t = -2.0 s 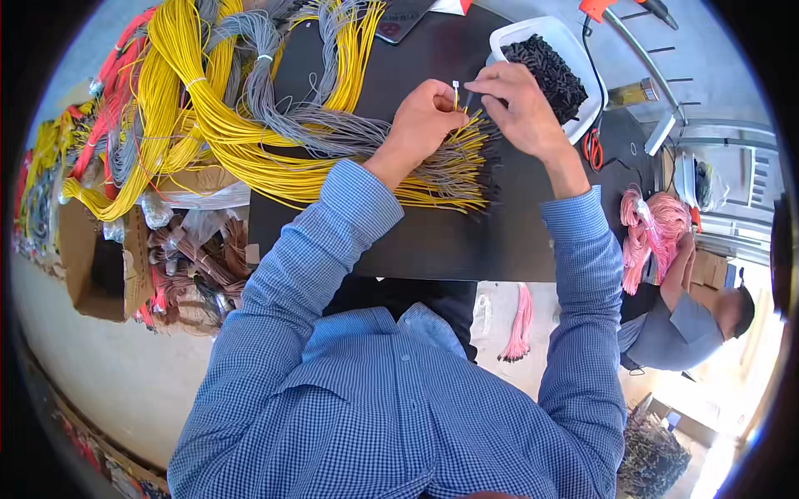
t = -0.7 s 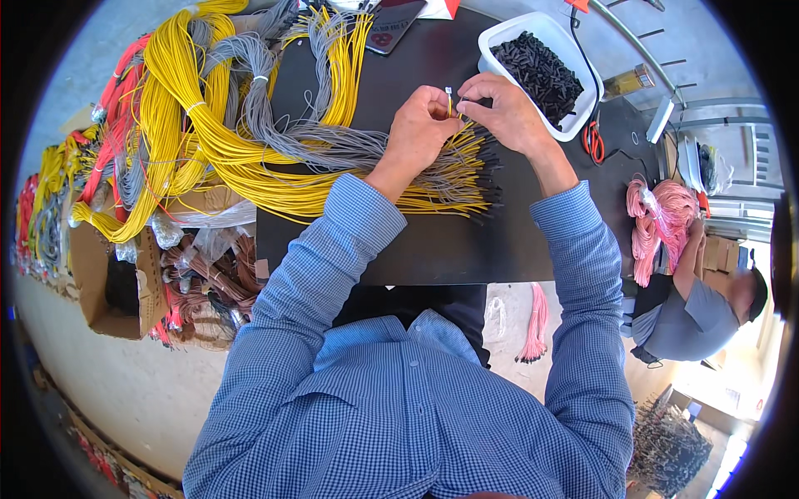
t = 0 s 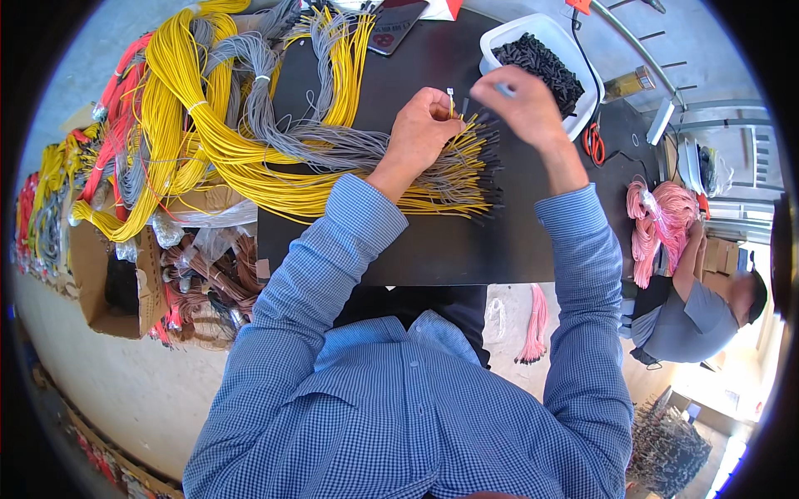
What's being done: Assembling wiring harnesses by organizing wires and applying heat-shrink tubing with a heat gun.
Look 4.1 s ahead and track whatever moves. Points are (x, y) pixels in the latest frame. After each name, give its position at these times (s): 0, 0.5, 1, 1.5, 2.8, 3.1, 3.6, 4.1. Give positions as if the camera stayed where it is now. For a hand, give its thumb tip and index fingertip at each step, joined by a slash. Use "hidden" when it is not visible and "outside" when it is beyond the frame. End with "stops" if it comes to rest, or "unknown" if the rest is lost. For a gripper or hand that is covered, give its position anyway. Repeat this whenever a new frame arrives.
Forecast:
left hand: (461, 125)/(450, 109) (458, 107)/(458, 112) (455, 101)/(456, 107) (454, 102)/(456, 107) (461, 101)/(464, 104) (462, 103)/(464, 105) (464, 110)/(461, 109) (462, 116)/(457, 115)
right hand: (478, 91)/(483, 86) (529, 101)/(529, 96) (532, 99)/(530, 97) (543, 76)/(541, 77) (470, 86)/(465, 78) (469, 85)/(464, 78) (470, 88)/(469, 87) (469, 95)/(463, 87)

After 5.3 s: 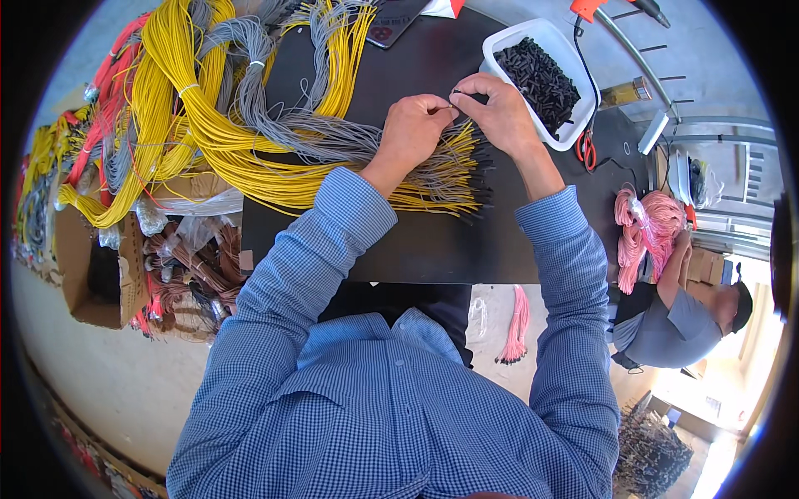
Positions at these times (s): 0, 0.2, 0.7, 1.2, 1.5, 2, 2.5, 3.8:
white tub of black tubing pieces: (541, 80) (541, 80) (541, 80) (541, 80) (541, 80) (541, 80) (541, 80) (562, 66)
left hand: (453, 113)/(451, 112) (453, 113)/(451, 112) (453, 112)/(449, 114) (452, 112)/(448, 111) (455, 120)/(449, 114) (451, 115)/(448, 101) (424, 180)/(439, 156) (356, 229)/(359, 207)
right hand: (458, 98)/(460, 95) (458, 97)/(460, 95) (460, 97)/(462, 96) (495, 115)/(491, 101) (491, 119)/(484, 105) (543, 180)/(542, 170) (516, 210)/(515, 203) (516, 96)/(525, 98)

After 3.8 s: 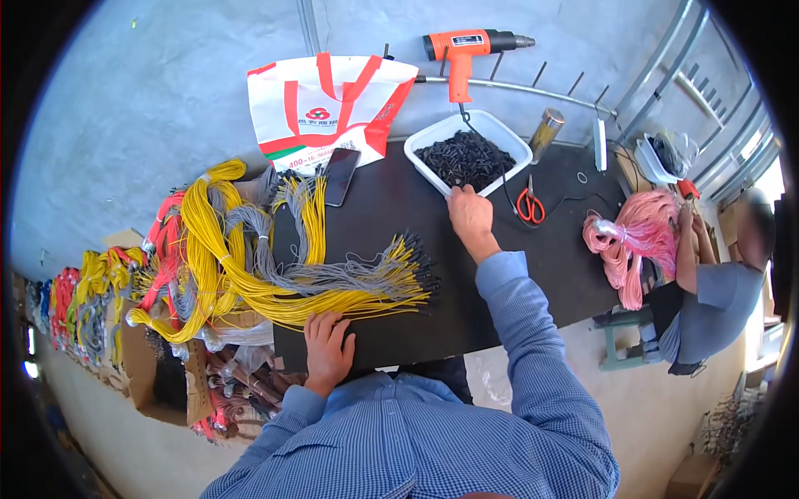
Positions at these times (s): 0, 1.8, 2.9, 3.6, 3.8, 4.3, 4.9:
orange heat gun: (467, 47) (766, 342) (684, 343) (670, 316) (668, 317) (661, 317) (650, 267)
white tub of black tubing pieces: (467, 155) (479, 189) stops
right hand: (448, 199)/(456, 196) (733, 272)/(737, 256) (667, 299)/(681, 273) (655, 284)/(664, 257) (645, 290)/(660, 251) (631, 298)/(644, 259) (638, 298)/(644, 263)

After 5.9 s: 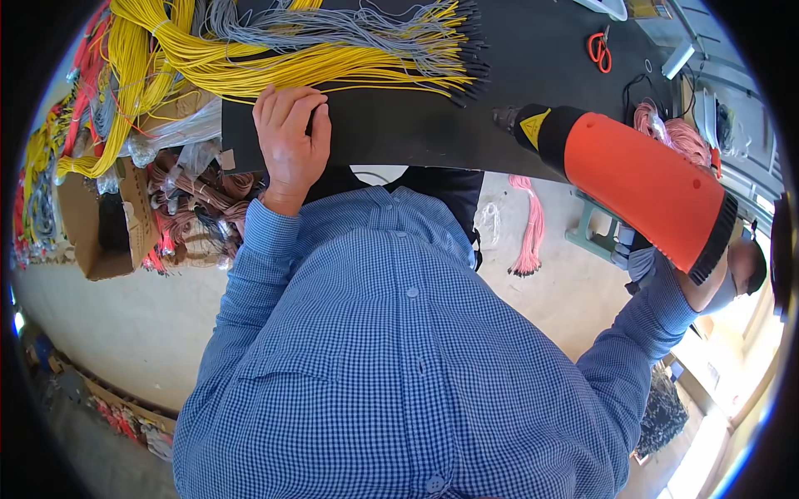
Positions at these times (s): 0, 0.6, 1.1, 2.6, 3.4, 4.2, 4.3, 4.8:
orange heat gun: (628, 175) (622, 173) (625, 173) (603, 154) (631, 146) (619, 132) (616, 129) (620, 149)
right hand: (705, 222)/(716, 211) (702, 216)/(710, 203) (705, 224)/(717, 214) (675, 192)/(688, 178) (659, 202)/(675, 173) (644, 187)/(657, 145) (643, 194)/(657, 152) (640, 205)/(654, 163)

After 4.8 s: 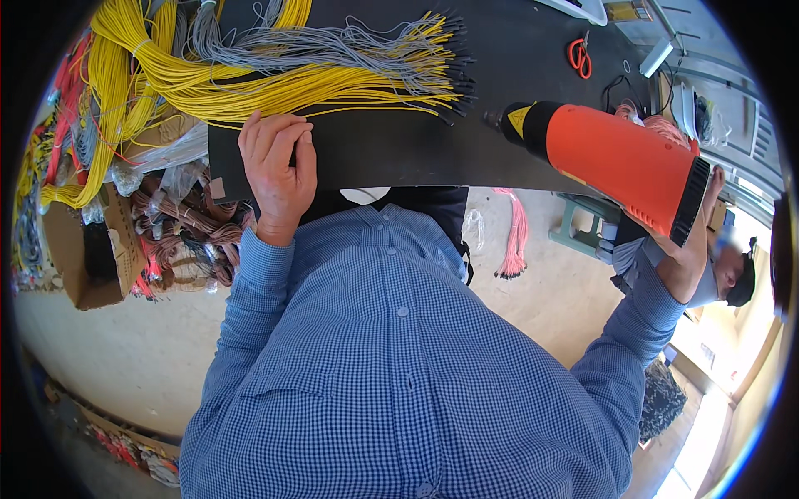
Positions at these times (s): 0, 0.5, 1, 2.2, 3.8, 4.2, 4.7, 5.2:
orange heat gun: (605, 155) (592, 156) (580, 157) (558, 163) (579, 156) (583, 161) (579, 158) (573, 154)
left hand: (306, 132)/(308, 126) (306, 130)/(308, 123) (306, 130)/(309, 125) (386, 126)/(400, 111) (430, 119)/(438, 102) (428, 131)/(434, 119) (433, 135)/(431, 124) (433, 142)/(428, 133)
right hand: (627, 208)/(639, 166) (615, 212)/(638, 168) (588, 221)/(616, 167) (569, 220)/(583, 191) (578, 206)/(593, 173) (581, 209)/(598, 176) (579, 208)/(595, 176) (575, 207)/(590, 173)

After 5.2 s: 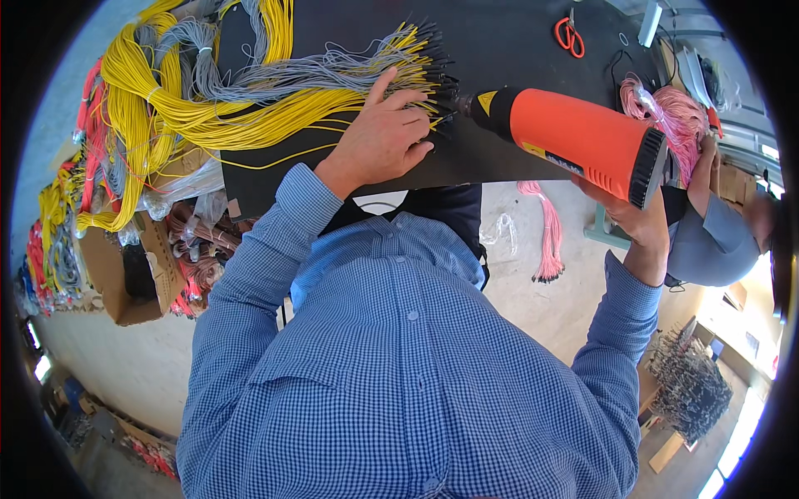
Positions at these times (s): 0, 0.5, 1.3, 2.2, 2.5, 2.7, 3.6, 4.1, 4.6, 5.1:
orange heat gun: (566, 132) (569, 121) (564, 118) (557, 95) (555, 96) (553, 91) (562, 89) (580, 109) (572, 108) (559, 102)
left hand: (426, 145)/(420, 137) (428, 137)/(422, 125) (426, 142)/(427, 126) (379, 153)/(376, 141) (378, 152)/(375, 141) unknown
right hand: (579, 188)/(588, 150) (580, 177)/(589, 139) (578, 169)/(584, 135) (574, 152)/(581, 100) (573, 149)/(576, 104) (569, 146)/(573, 102) (628, 124)/(596, 95) (591, 164)/(600, 114) (583, 158)/(591, 123) (573, 156)/(581, 113)

